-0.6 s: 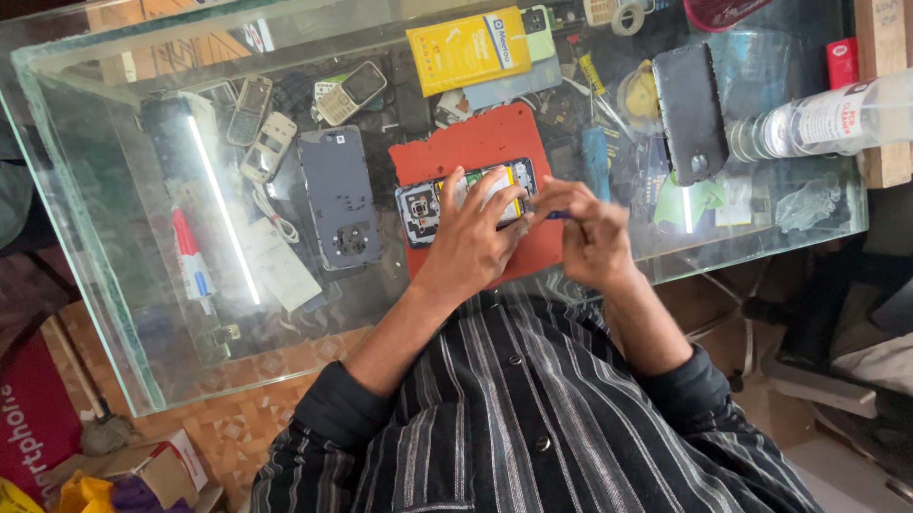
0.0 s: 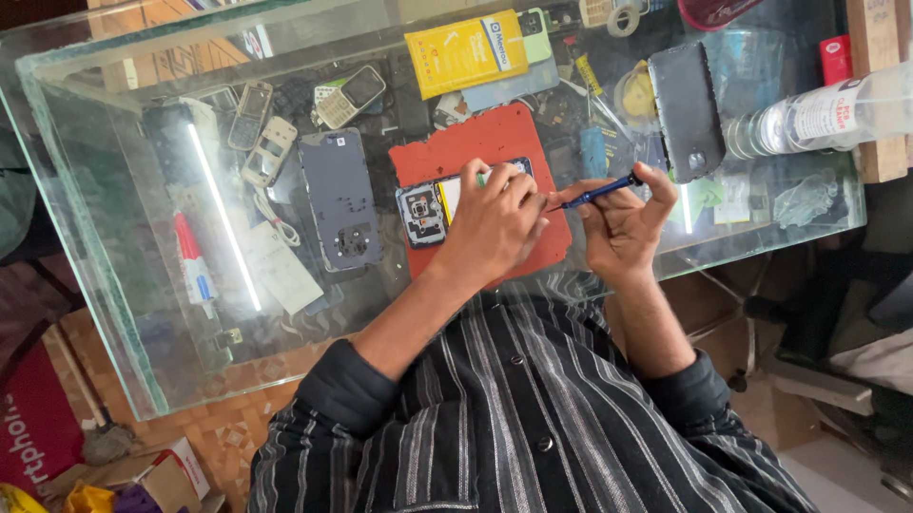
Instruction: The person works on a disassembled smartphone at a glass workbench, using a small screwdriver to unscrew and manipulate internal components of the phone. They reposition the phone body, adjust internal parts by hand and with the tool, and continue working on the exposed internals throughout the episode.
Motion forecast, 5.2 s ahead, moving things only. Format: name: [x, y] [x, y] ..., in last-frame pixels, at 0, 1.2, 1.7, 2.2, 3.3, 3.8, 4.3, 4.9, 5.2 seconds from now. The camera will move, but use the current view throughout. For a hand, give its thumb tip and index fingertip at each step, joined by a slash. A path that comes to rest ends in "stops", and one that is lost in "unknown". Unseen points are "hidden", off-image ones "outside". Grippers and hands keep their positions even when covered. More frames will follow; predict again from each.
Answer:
small blue screwdriver: [596, 192] [556, 181] [540, 187] [545, 176] [563, 172] [600, 164] [573, 164] [581, 160] [585, 160]
left hand: [541, 220]/[538, 205] [352, 218]/[344, 209] [347, 217]/[343, 201] [349, 215]/[351, 179] [517, 227]/[521, 200] [521, 184]/[520, 173] [519, 178]/[515, 168] [513, 191]/[510, 181] [520, 185]/[520, 182]
right hand: [577, 196]/[636, 157] [550, 189]/[586, 167] [541, 191]/[552, 177] [530, 180]/[559, 147] [550, 172]/[592, 133] [577, 170]/[645, 122] [550, 164]/[610, 121] [555, 159]/[620, 113] [557, 158]/[626, 111]

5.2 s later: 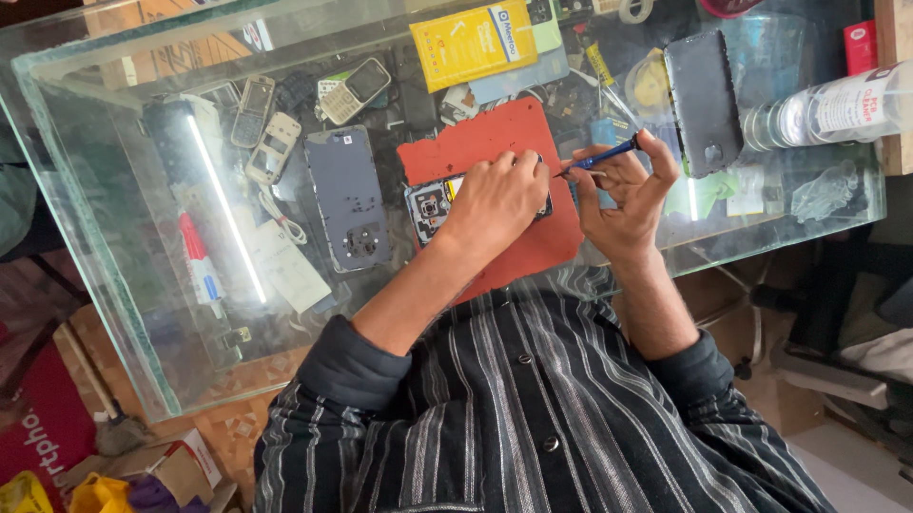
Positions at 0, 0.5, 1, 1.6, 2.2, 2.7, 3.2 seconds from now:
small blue screwdriver: [599, 157] [600, 158] [586, 161] [561, 168] [569, 158] [562, 165] [579, 159]
left hand: [530, 181]/[531, 178] [543, 167]/[537, 160] [467, 159]/[458, 146] [346, 210]/[338, 202] [483, 230]/[476, 208] [535, 231]/[544, 192] [486, 228]/[498, 211]
right hand: [570, 154]/[643, 107] [570, 159]/[641, 112] [564, 169]/[620, 136] [550, 167]/[572, 158] [550, 163]/[585, 122] [548, 165]/[572, 124] [553, 158]/[600, 115]

